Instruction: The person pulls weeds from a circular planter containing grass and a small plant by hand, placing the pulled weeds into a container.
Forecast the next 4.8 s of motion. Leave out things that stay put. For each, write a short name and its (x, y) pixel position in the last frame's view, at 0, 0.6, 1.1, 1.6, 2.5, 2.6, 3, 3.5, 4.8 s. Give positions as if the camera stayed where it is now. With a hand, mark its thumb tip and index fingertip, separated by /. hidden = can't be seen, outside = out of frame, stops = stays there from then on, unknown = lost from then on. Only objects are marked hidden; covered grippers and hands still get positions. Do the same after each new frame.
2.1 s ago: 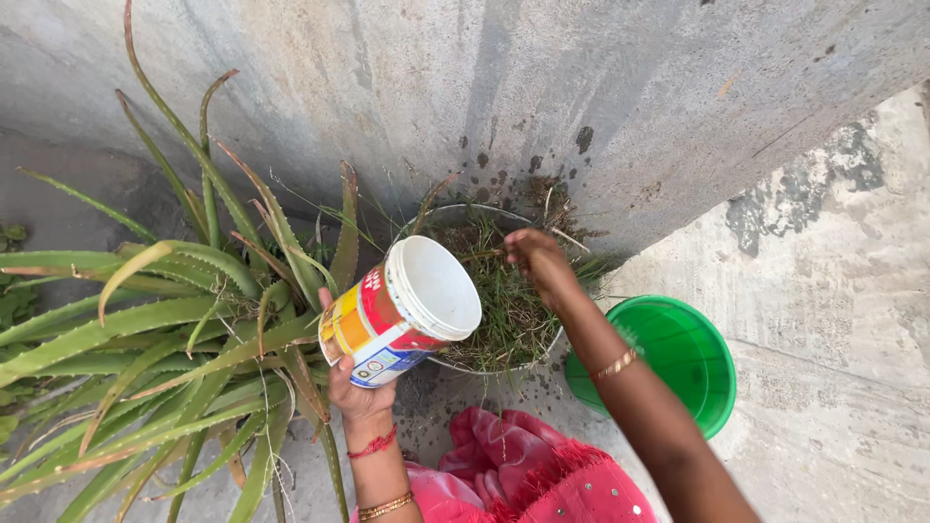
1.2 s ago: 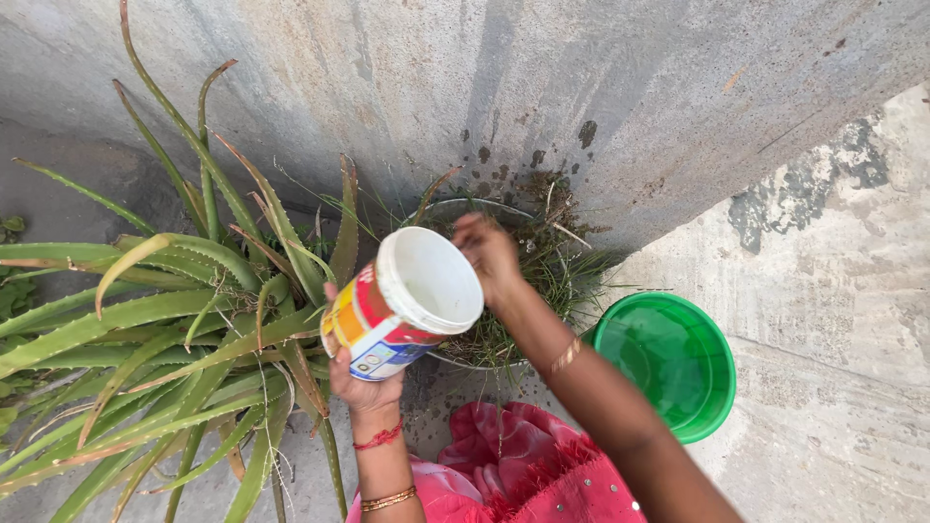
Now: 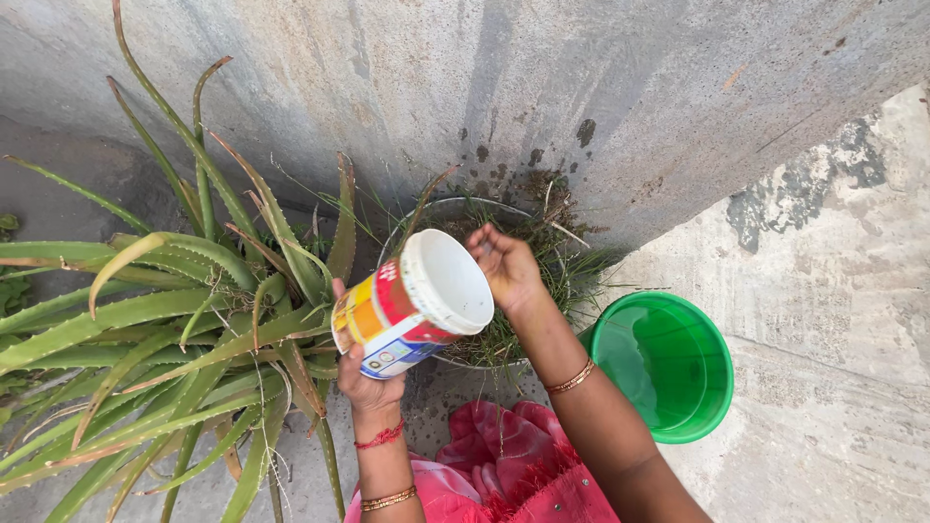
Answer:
white paint tub with colorful label: (413, 302) (394, 301) (409, 303) (381, 302) (387, 306) (391, 306) (395, 306) (395, 309) (376, 312)
left hand: (362, 348)/(341, 281) (336, 353)/(323, 287) (361, 346)/(331, 281) (318, 358)/(316, 288) (320, 356)/(318, 287) (323, 356)/(321, 287) (332, 351)/(328, 282) (334, 351)/(335, 284) (309, 359)/(313, 294)
right hand: (491, 231)/(487, 227) (485, 216)/(470, 215) (473, 241)/(468, 240) (438, 217)/(433, 216) (581, 207)/(580, 216) (574, 216)/(560, 228) (517, 231)/(500, 239) (411, 285)/(413, 287) (451, 161)/(464, 176)

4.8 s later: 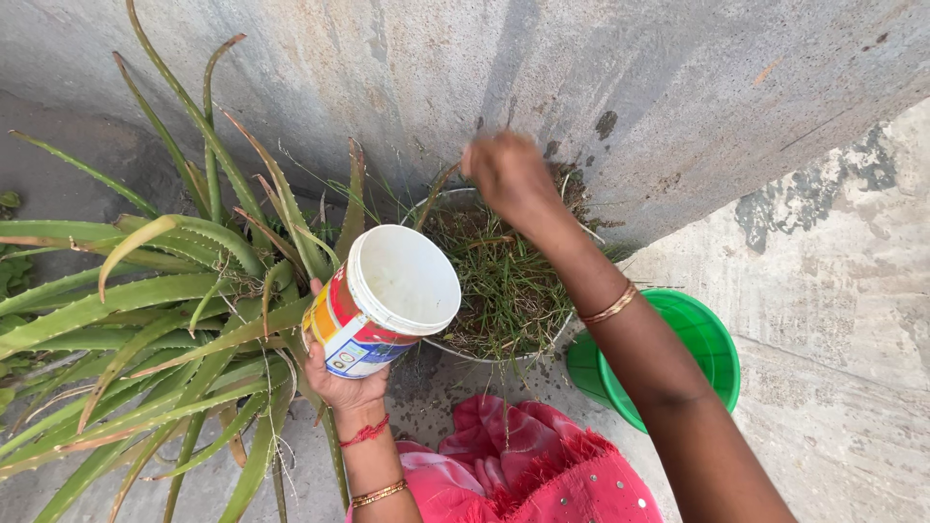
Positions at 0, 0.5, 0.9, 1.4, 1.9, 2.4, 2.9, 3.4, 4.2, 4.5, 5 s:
white paint tub with colorful label: (384, 299) (389, 300) (375, 297) (390, 301) (393, 297) (404, 301) stops
left hand: (317, 345)/(320, 280) (329, 342)/(327, 278) (309, 345)/(311, 281) (330, 343)/(327, 277) (328, 340)/(327, 275) (349, 340)/(343, 273) (342, 338)/(337, 271) (354, 334)/(350, 268) (357, 338)/(350, 271) (346, 338)/(344, 271) (343, 338)/(340, 273)
right hand: (466, 147)/(477, 164) (396, 338)/(363, 312) (460, 172)/(469, 184) (398, 334)/(379, 317) (488, 226)/(487, 219) (425, 341)/(399, 321) (503, 235)/(505, 230) (437, 287)/(442, 289) (420, 338)/(403, 313) (480, 246)/(474, 253) (454, 277)/(447, 266)

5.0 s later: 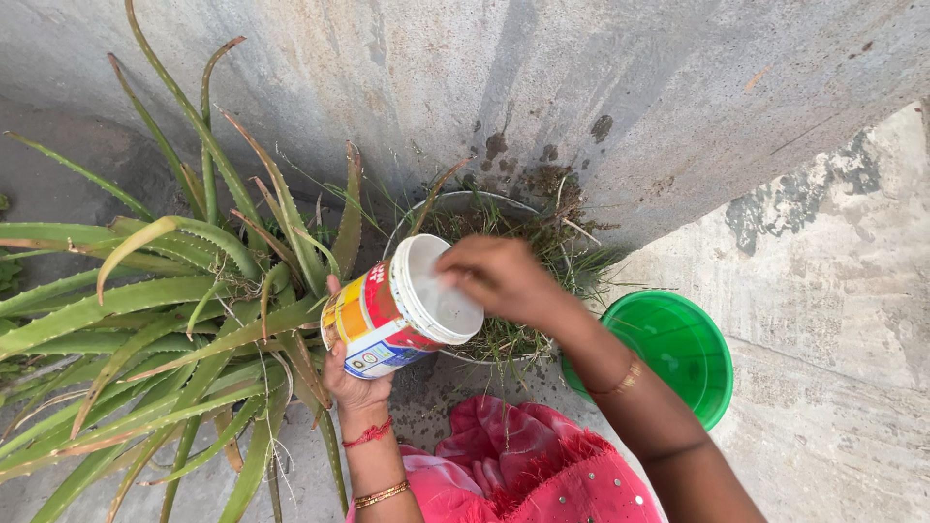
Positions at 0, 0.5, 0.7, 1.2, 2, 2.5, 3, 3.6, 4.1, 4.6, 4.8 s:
white paint tub with colorful label: (403, 305) (401, 300) (398, 302) (414, 307) (401, 307) (399, 305) (410, 308) (411, 304) (423, 307) (417, 307) (425, 309)
left hand: (340, 344)/(336, 278) (339, 339)/(337, 272) (337, 341)/(333, 274) (358, 341)/(351, 275) (343, 345)/(340, 279) (333, 345)/(333, 282) (354, 342)/(349, 280) (350, 343)/(344, 279) (370, 340)/(364, 274) (358, 343)/(354, 280) (372, 340)/(365, 277)
right hand: (451, 282)/(443, 271) (486, 244)/(486, 259) (516, 245)/(523, 252) (425, 333)/(399, 307) (421, 328)/(396, 300) (511, 195)/(517, 221) (423, 347)/(395, 321) (519, 255)/(516, 253) (458, 310)/(467, 304) (531, 262)/(528, 255) (453, 329)/(438, 304)

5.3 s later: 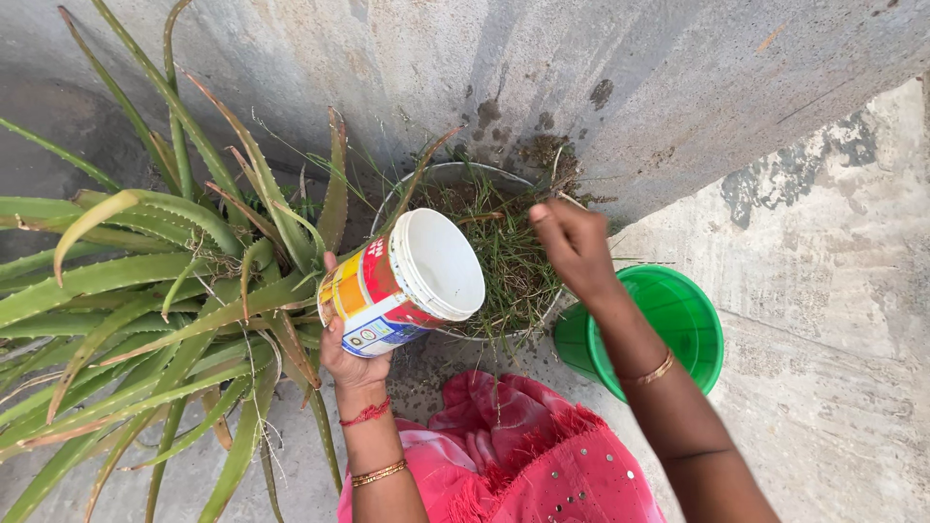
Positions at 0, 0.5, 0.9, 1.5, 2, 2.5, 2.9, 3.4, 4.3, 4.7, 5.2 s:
white paint tub with colorful label: (401, 282) (410, 287) (401, 284) (420, 285) (417, 284) (429, 286) (425, 285) (426, 287) (390, 283) (388, 281) (402, 285)
left hand: (338, 320)/(333, 254) (353, 320)/(344, 253) (337, 322)/(331, 256) (361, 317)/(355, 249) (358, 317)/(352, 250) (374, 316)/(366, 250) (364, 315)/(359, 249) (369, 316)/(362, 249) (330, 324)/(326, 255) (321, 324)/(319, 257) (345, 321)/(337, 252)
right hand: (527, 218)/(539, 244) (420, 304)/(399, 282) (520, 223)/(529, 253) (423, 334)/(389, 300) (529, 232)/(525, 233) (437, 317)/(420, 292) (535, 198)/(539, 193) (418, 323)/(392, 293) (404, 309)/(385, 293) (482, 178)/(475, 181) (412, 323)/(385, 293)

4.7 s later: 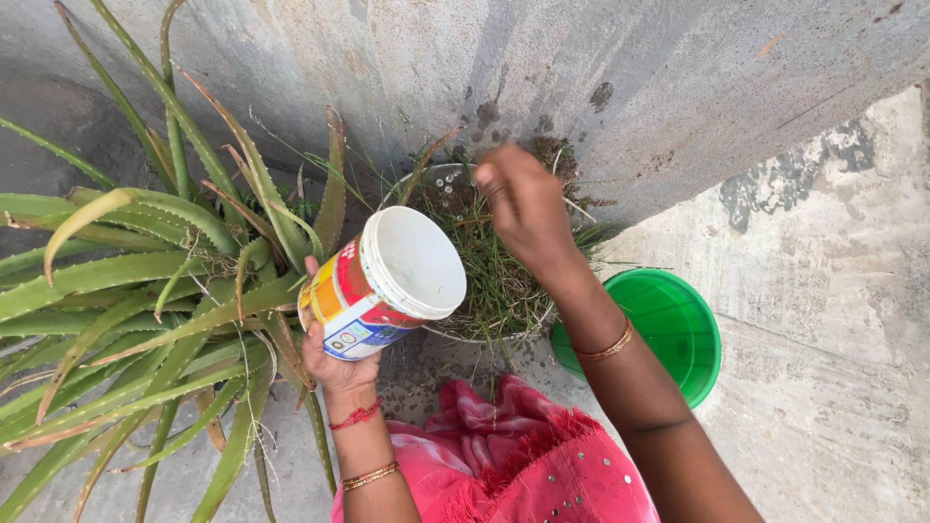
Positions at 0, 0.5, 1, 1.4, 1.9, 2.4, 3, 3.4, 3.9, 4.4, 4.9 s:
white paint tub with colorful label: (384, 282) (397, 286) (398, 282) (428, 284) (433, 283) (445, 292) (425, 283) (450, 288) (442, 282) (395, 279) (410, 278)
left hand: (316, 325)/(314, 258) (340, 322)/(332, 252) (334, 319)/(327, 250) (369, 312)/(368, 247) (372, 307)/(372, 244) (393, 312)/(388, 247) (359, 307)/(362, 246) (399, 311)/(382, 248) (384, 314)/(372, 243) (322, 324)/(327, 256) (353, 315)/(336, 249)
right hand: (477, 180)/(470, 182) (407, 324)/(380, 294) (513, 240)/(514, 223) (484, 285)/(472, 265) (527, 258)/(526, 239) (490, 307)/(476, 288) (530, 255)/(529, 230) (530, 234)/(514, 230) (538, 237)/(537, 233) (513, 223)/(495, 218) (510, 232)/(496, 222)

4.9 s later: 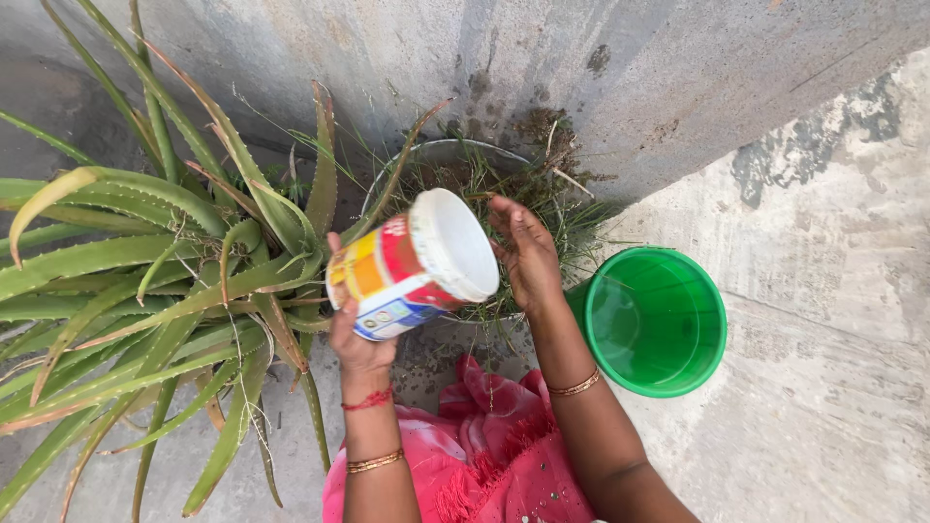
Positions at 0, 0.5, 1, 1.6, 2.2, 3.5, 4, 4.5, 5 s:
white paint tub with colorful label: (413, 266) (439, 269) (378, 258) (395, 261) (428, 268) (374, 262) (382, 264) (392, 264) (409, 268)
left hand: (355, 302)/(338, 236) (389, 302)/(361, 234) (302, 311)/(318, 243) (322, 308)/(331, 241) (372, 301)/(352, 234) (295, 322)/(297, 243) (307, 318)/(307, 241) (320, 315)/(317, 238) (355, 310)/(328, 237)
right hand: (518, 218)/(503, 208) (512, 220)/(502, 211) (497, 121)/(494, 129) (574, 176)/(566, 179) (514, 213)/(499, 213) (452, 156)/(448, 158) (504, 101)/(504, 105) (553, 174)/(551, 177) (482, 199)/(469, 201)

